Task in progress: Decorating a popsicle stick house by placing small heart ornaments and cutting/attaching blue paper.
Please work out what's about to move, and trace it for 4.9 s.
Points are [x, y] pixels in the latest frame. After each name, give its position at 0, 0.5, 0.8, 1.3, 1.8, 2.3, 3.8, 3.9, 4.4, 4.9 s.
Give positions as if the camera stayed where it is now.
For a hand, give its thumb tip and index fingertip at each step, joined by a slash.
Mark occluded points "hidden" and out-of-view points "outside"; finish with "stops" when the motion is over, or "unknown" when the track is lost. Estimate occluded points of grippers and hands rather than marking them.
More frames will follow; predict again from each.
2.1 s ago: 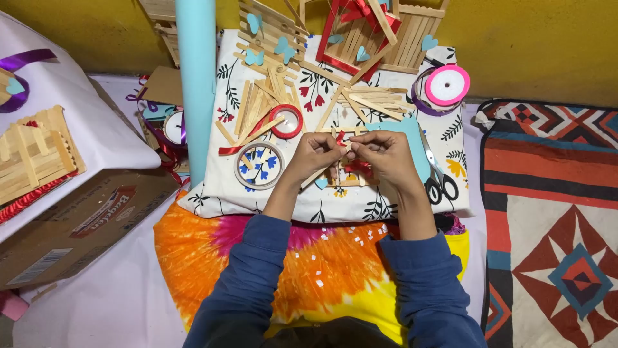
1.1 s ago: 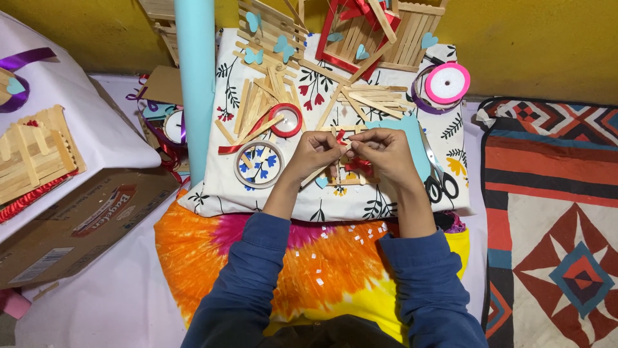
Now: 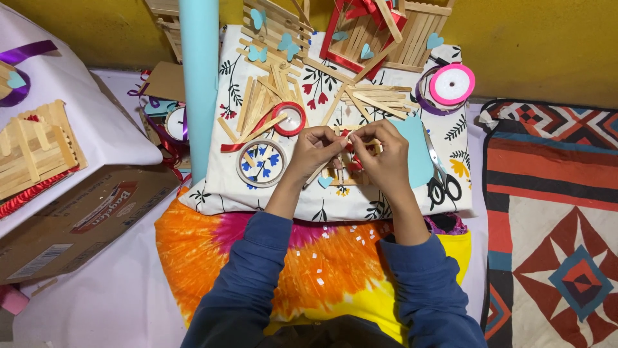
wooden popsicle stick: [325, 163] [324, 160] [329, 146] [330, 127] [325, 132] [355, 163] [324, 166] stops
left hand: [347, 142]/[341, 146] [343, 139]/[337, 144] [335, 127]/[335, 126] [321, 119]/[316, 121] [341, 133]/[340, 131] [352, 151]/[357, 137] [349, 145]/[340, 148] stops
right hand: [353, 134]/[354, 135] [361, 135]/[361, 138] [400, 114]/[402, 116] [380, 132]/[378, 128] [359, 139]/[352, 137] [371, 132]/[369, 129] [349, 139]/[349, 130] stops

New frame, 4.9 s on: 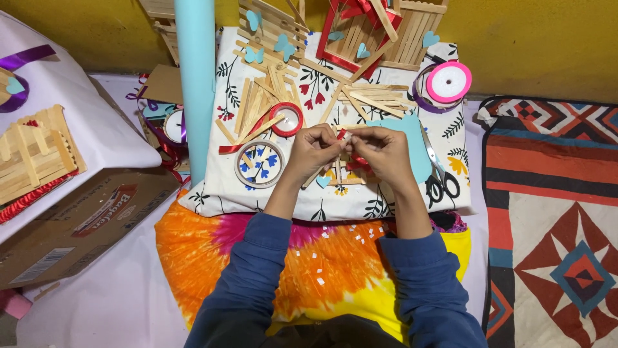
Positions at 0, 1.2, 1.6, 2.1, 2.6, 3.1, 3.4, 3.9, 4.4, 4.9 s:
popsicle stick lattice house with red bows: [347, 153] [347, 153] [347, 153] [347, 153] [351, 144] [356, 162] [351, 163] [352, 164] [348, 164] [345, 164]
wooden popsicle stick: [323, 165] [323, 158] [328, 146] [335, 160] [431, 103] [412, 108] [394, 123] [389, 134] [387, 136] [382, 137]
small blue paper heart: [373, 124] [373, 124] [373, 124] [373, 124] [373, 124] [383, 147] [381, 147] [378, 147] [375, 149] [373, 149]
left hand: [345, 147]/[335, 151] [341, 143]/[336, 143] [331, 124]/[331, 122] [332, 128]/[330, 130] [334, 107]/[325, 105] [346, 122]/[346, 107] [343, 120]/[344, 112] [344, 137]/[347, 113] [342, 146]/[349, 110] [334, 145]/[348, 111]
right hand: [346, 142]/[346, 132] [365, 135]/[365, 135] [396, 129]/[389, 123] [332, 164]/[325, 157] [425, 108]/[424, 109] [409, 116]/[408, 109] [376, 144]/[377, 134] [380, 148]/[383, 146] [378, 153]/[383, 150] [379, 152]/[381, 153]

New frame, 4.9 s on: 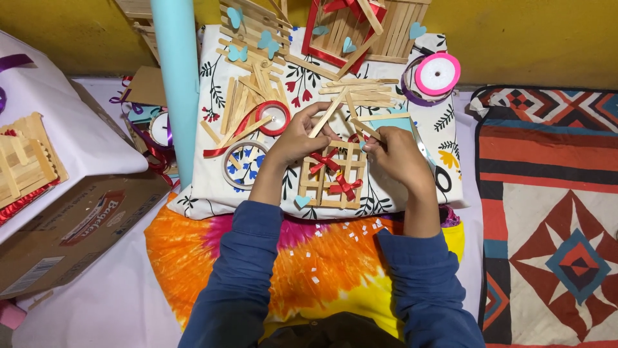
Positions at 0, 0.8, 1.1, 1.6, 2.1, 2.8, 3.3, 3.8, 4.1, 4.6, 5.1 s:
popsicle stick lattice house with red bows: [333, 162] [332, 152] [333, 149] [333, 150] [332, 148] [336, 168] [336, 169] [337, 169] [336, 170] [335, 171] [331, 168]
wooden popsicle stick: [372, 132] [369, 127] [380, 116] [377, 135] [379, 130] [370, 118] [359, 125] [356, 126] [355, 126] [356, 128] [351, 121]
small blue paper heart: [363, 145] [362, 135] [371, 127] [362, 148] [361, 145] [368, 170] [368, 171] [368, 171] [368, 171] [367, 173] [364, 170]
left hand: [323, 143]/[335, 108] [323, 133]/[330, 96] [320, 128]/[327, 91] [321, 132]/[331, 97] [321, 133]/[330, 95] [334, 122]/[346, 123] [333, 121]/[343, 123] [335, 124]/[343, 124] [335, 125]/[343, 124] [336, 124]/[345, 125] [322, 110]/[334, 108]
right hand: [369, 148]/[372, 150] [366, 131]/[367, 134] [376, 124]/[376, 129] [370, 151]/[370, 150] [365, 146]/[376, 130] [371, 124]/[372, 116] [358, 137]/[360, 123] [357, 138]/[360, 126] [355, 137]/[359, 127] [355, 135]/[358, 127] [358, 149]/[360, 138]

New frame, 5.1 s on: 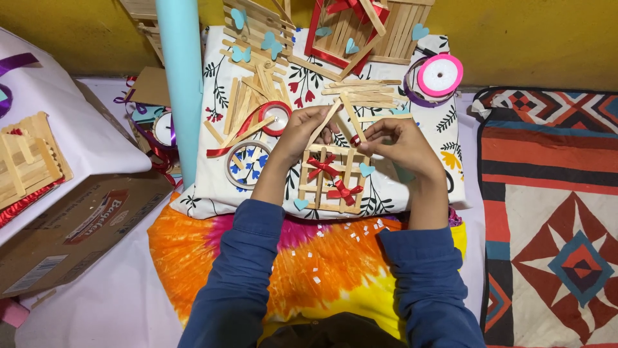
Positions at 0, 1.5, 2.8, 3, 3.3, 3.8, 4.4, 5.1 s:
popsicle stick lattice house with red bows: [334, 167] [335, 176] [335, 169] [336, 175] [337, 175] [338, 176] [337, 167] [345, 127]
wooden popsicle stick: [354, 121] [344, 130] [345, 121] [343, 131] [341, 132] [342, 132] [339, 120] [379, 79]
small blue paper heart: [367, 169] [366, 174] [367, 165] [366, 169] [367, 169] [367, 167] [367, 159] [379, 134]
left hand: [326, 109]/[338, 107] [323, 105]/[332, 104] [313, 97]/[321, 105] [322, 100]/[323, 107] [323, 99]/[322, 110] [326, 103]/[325, 113] [314, 93]/[325, 107] [322, 100]/[325, 107]
right hand: [361, 148]/[363, 137] [357, 147]/[354, 147] [363, 153]/[360, 142] [360, 159]/[357, 149] [358, 154]/[356, 150] [357, 147]/[358, 149] [360, 142]/[359, 139] [383, 114]/[382, 114]

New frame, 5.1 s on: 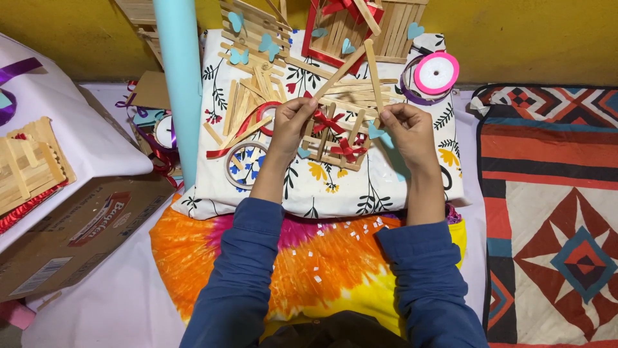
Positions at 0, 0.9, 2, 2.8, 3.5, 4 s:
popsicle stick lattice house with red bows: [341, 126] [338, 168] [334, 161] [347, 163] [341, 185] [340, 187]
wooden popsicle stick: [374, 77] [382, 151] [379, 135] [358, 113] [365, 145] [366, 149]
small blue paper heart: [375, 131] [361, 192] [361, 180] [383, 160] [371, 191] [371, 194]
left hand: [317, 99]/[321, 106] [341, 132]/[330, 143] [329, 122]/[323, 132] [332, 117]/[324, 129] [343, 145]/[335, 146] [347, 143]/[338, 148]
right hand: [378, 112]/[378, 112] [387, 112]/[387, 128] [391, 103]/[377, 113] [374, 142]/[375, 148] [361, 138]/[360, 137] [354, 127]/[355, 127]

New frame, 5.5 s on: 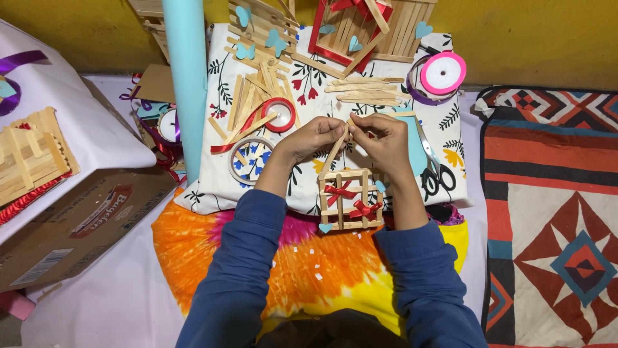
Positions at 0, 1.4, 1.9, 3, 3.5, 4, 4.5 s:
popsicle stick lattice house with red bows: [350, 189] [345, 127] stops
wooden popsicle stick: [365, 151] [364, 78] [360, 74] [362, 74] stops
small blue paper heart: [380, 186] [376, 127] [375, 121] [385, 109] stops
left hand: [348, 127]/[348, 140] [330, 102]/[329, 104] [326, 100]/[322, 104] [329, 100]/[326, 105] stops
right hand: [348, 127]/[350, 118] [378, 128]/[378, 121] [376, 125]/[384, 116] [387, 113]/[392, 113] [385, 109]/[388, 110] [383, 109]/[386, 108] [387, 113]/[390, 111]

